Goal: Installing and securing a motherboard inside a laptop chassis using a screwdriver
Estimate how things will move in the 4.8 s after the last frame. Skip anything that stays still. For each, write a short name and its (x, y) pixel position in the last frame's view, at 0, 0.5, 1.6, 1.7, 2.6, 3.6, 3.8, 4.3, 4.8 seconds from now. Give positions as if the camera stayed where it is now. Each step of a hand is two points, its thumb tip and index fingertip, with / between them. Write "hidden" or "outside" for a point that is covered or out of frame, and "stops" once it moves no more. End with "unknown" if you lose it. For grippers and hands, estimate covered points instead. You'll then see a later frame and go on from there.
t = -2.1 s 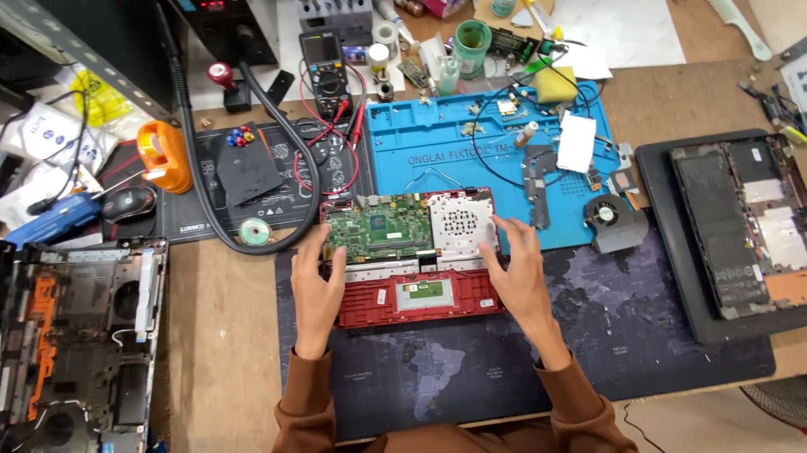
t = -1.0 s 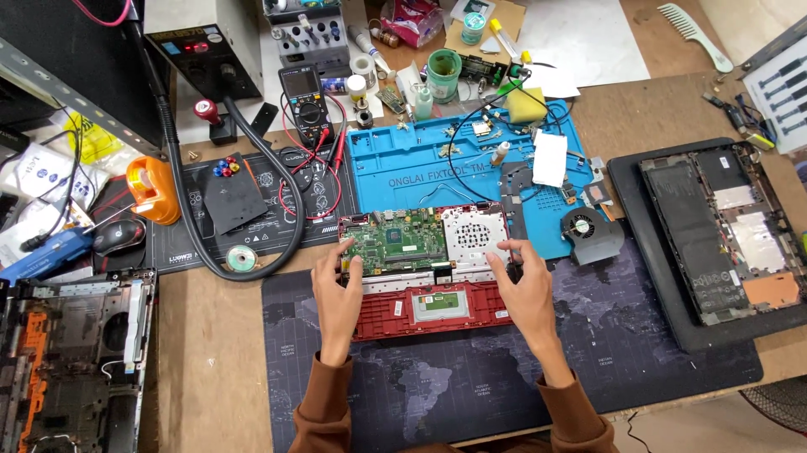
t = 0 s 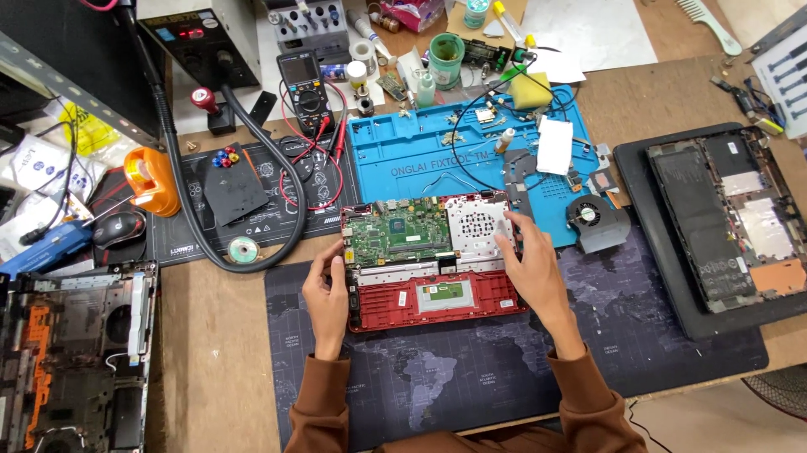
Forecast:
left hand: (337, 259)/(343, 239) (334, 250)/(341, 232) (331, 181)/(341, 171) (335, 183)/(343, 173) (312, 185)/(339, 174) (321, 186)/(345, 175) (330, 188)/(350, 176) (330, 187)/(353, 177) (338, 188)/(355, 178)
right hand: (499, 238)/(504, 215) (501, 236)/(504, 219) (491, 234)/(498, 217) (492, 232)/(499, 216) (487, 228)/(497, 217) (493, 225)/(500, 218) (494, 225)/(499, 219) (493, 230)/(498, 223) (487, 216)/(498, 199)

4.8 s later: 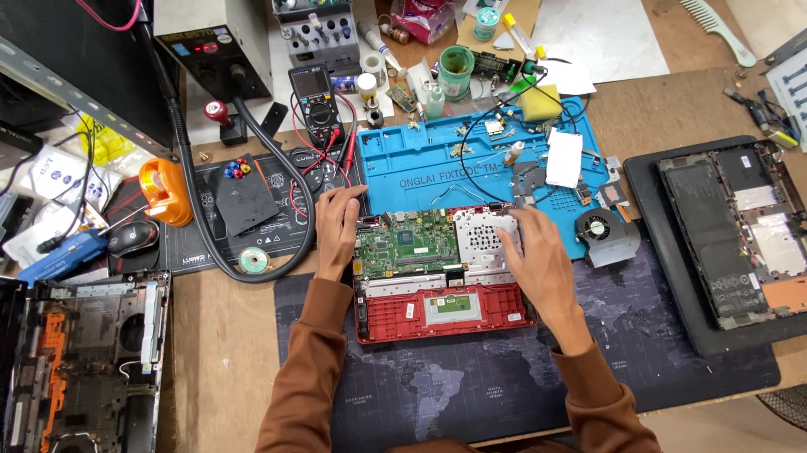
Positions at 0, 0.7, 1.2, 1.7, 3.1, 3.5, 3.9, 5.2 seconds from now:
left hand: (351, 202)/(368, 191) (352, 203)/(368, 193) (351, 202)/(369, 192) (345, 200)/(367, 190) (365, 235)/(371, 216) (364, 241)/(372, 218) (362, 241)/(373, 219) (339, 243)/(359, 214)
right hand: (499, 232)/(510, 215) (416, 281)/(416, 248) (415, 281)/(417, 250) (409, 283)/(417, 249) (407, 286)/(417, 248) (405, 285)/(416, 250) (406, 285)/(416, 249) (487, 252)/(483, 232)

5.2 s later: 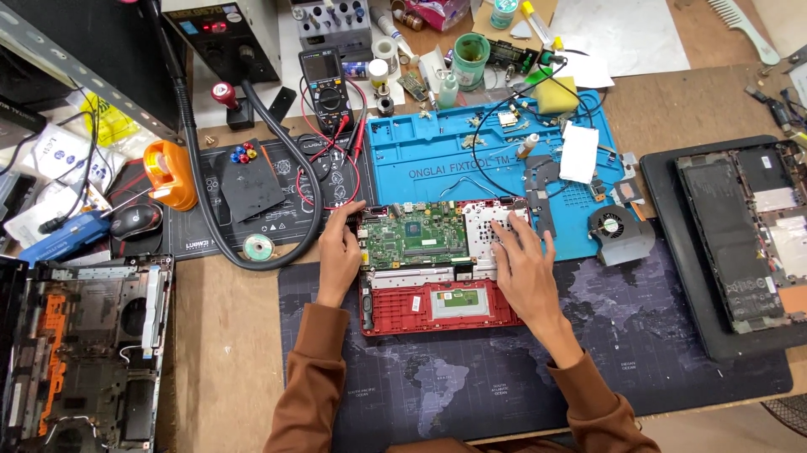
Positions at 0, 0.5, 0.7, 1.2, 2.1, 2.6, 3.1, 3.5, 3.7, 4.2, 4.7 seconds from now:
red laptop chassis with green motherboard: (448, 267) (447, 267) (446, 266) (451, 269) (435, 264) (432, 266) (435, 267) (432, 268) stops
left hand: (344, 231)/(365, 203) (344, 233)/(368, 206) (344, 232)/(369, 206) (346, 226)/(365, 207) (346, 265)/(340, 236) (360, 248)/(355, 221) (346, 229)/(343, 212) (337, 218)/(339, 206) (332, 208)/(336, 197) (374, 168)/(366, 151) (384, 151)/(375, 134)
right hand: (495, 245)/(492, 225) (496, 246)/(491, 224) (497, 245)/(492, 225) (539, 262)/(535, 240) (534, 253)/(522, 248) (509, 250)/(508, 242) (510, 251)/(507, 247) (508, 252)/(506, 248) stops

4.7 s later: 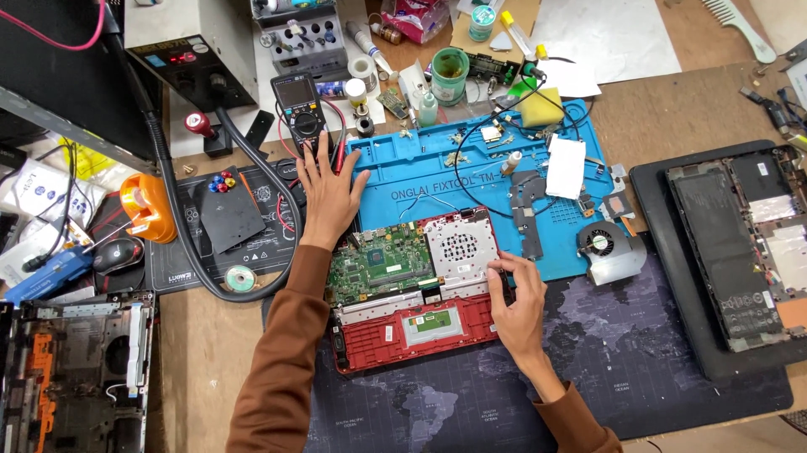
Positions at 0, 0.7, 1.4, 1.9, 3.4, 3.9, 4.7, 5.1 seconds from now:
black precision screwdriver with blue cap: hidden hidden hidden hidden (332, 21) outside (383, 141) (385, 148)
left hand: (368, 172)/(358, 153) (372, 172)/(365, 157) (315, 188)/(308, 162) (325, 191)/(311, 171) (324, 189)/(307, 178) stops
right hand: (491, 273)/(490, 270) (491, 273)/(490, 272) (479, 257)/(478, 248) (338, 175)/(342, 176) (335, 24)/(333, 14) outside (380, 145)/(382, 134) (381, 149)/(380, 141)

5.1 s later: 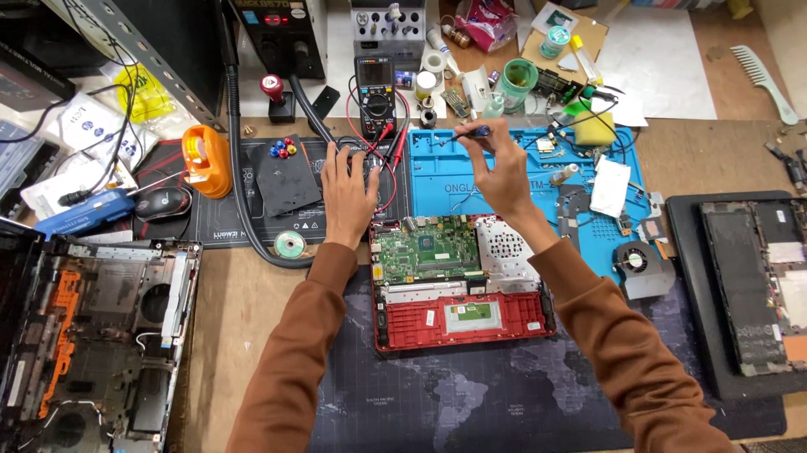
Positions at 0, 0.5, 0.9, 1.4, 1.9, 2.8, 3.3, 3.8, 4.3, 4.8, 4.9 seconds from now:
black precision screwdriver with blue cap: (468, 136) (520, 208) (512, 245) (515, 249) (472, 213) (377, 215) (374, 213) (373, 210) (379, 216) (369, 222) (367, 222)
left hand: (378, 169)/(363, 157) (406, 208)/(408, 199) (413, 252)/(413, 236) (415, 247)/(416, 246) (366, 231)/(364, 215) (382, 249)/(368, 235) (383, 249)/(372, 242) stops
right hand: (463, 137)/(465, 129) (521, 212)/(527, 204) (526, 248)/(536, 240) (528, 252)/(540, 244) (475, 215)/(513, 185) (381, 218)/(379, 197) (370, 215)/(375, 193) (369, 217)/(375, 194) (373, 221)/(388, 201) (365, 223)/(374, 208) (362, 227)/(369, 206)

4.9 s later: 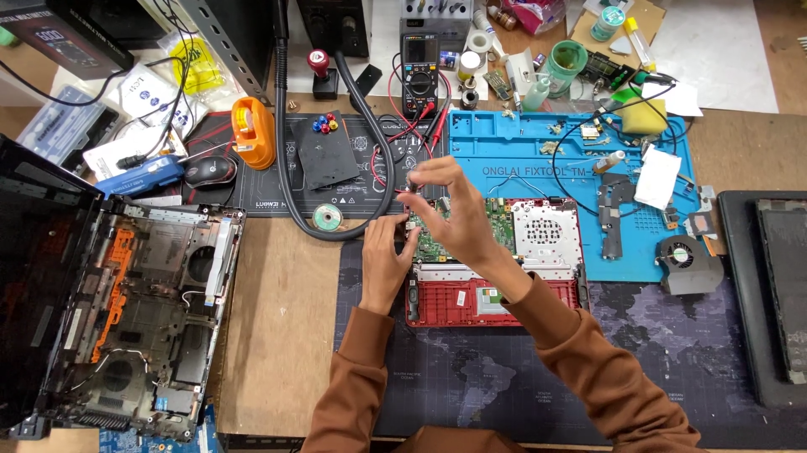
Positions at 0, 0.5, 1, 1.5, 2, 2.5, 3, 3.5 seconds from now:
black precision screwdriver with blue cap: (411, 193) (412, 192) (440, 188) (584, 184) (621, 231) (646, 237) (620, 258) (555, 260)
laptop heatsink with heat pipe: (610, 211) (610, 211) (610, 211) (610, 211) (618, 208) (624, 214) (562, 241) (493, 267)
left hand: (419, 227)/(408, 218) (419, 228)/(409, 218) (418, 227)/(410, 219) (450, 239)/(440, 215) (520, 245)/(514, 225) (546, 254)/(545, 235) (525, 240)/(525, 233) (446, 264)/(444, 240)
right hand: (405, 197)/(414, 176) (410, 196)/(414, 183) (436, 196)/(457, 162) (583, 195)/(577, 169) (595, 242)/(625, 231) (621, 251)/(631, 243) (602, 277)/(584, 273) (536, 276)/(530, 281)

